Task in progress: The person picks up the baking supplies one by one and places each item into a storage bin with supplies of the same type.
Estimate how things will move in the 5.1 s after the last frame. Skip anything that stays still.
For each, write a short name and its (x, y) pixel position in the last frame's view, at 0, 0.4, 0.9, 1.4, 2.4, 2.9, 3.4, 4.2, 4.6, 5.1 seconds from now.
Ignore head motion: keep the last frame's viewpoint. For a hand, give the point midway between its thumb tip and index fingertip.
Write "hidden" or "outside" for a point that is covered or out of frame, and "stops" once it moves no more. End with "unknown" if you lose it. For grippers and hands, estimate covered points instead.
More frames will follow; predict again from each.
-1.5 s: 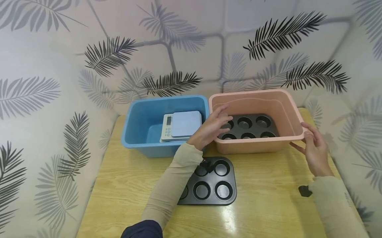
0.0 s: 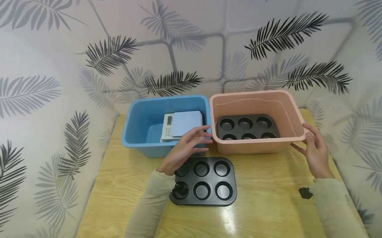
left hand: (207, 130) (203, 139) (190, 148) (177, 159) (166, 168) (172, 171) (175, 170) (170, 168) (169, 167) (166, 166)

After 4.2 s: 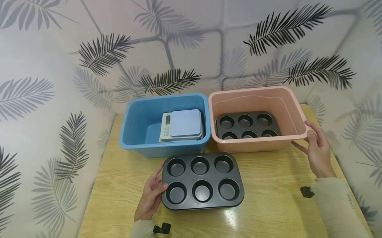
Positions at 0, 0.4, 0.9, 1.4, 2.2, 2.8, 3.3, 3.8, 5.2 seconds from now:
dark six-cup muffin tray: (202, 180) (202, 181) (200, 180) (199, 176) (201, 149) (220, 126) (237, 115) (249, 109) (253, 119)
left hand: (169, 169) (168, 168) (165, 167) (161, 163) (163, 142) (180, 122) (197, 108) (211, 102) (230, 105)

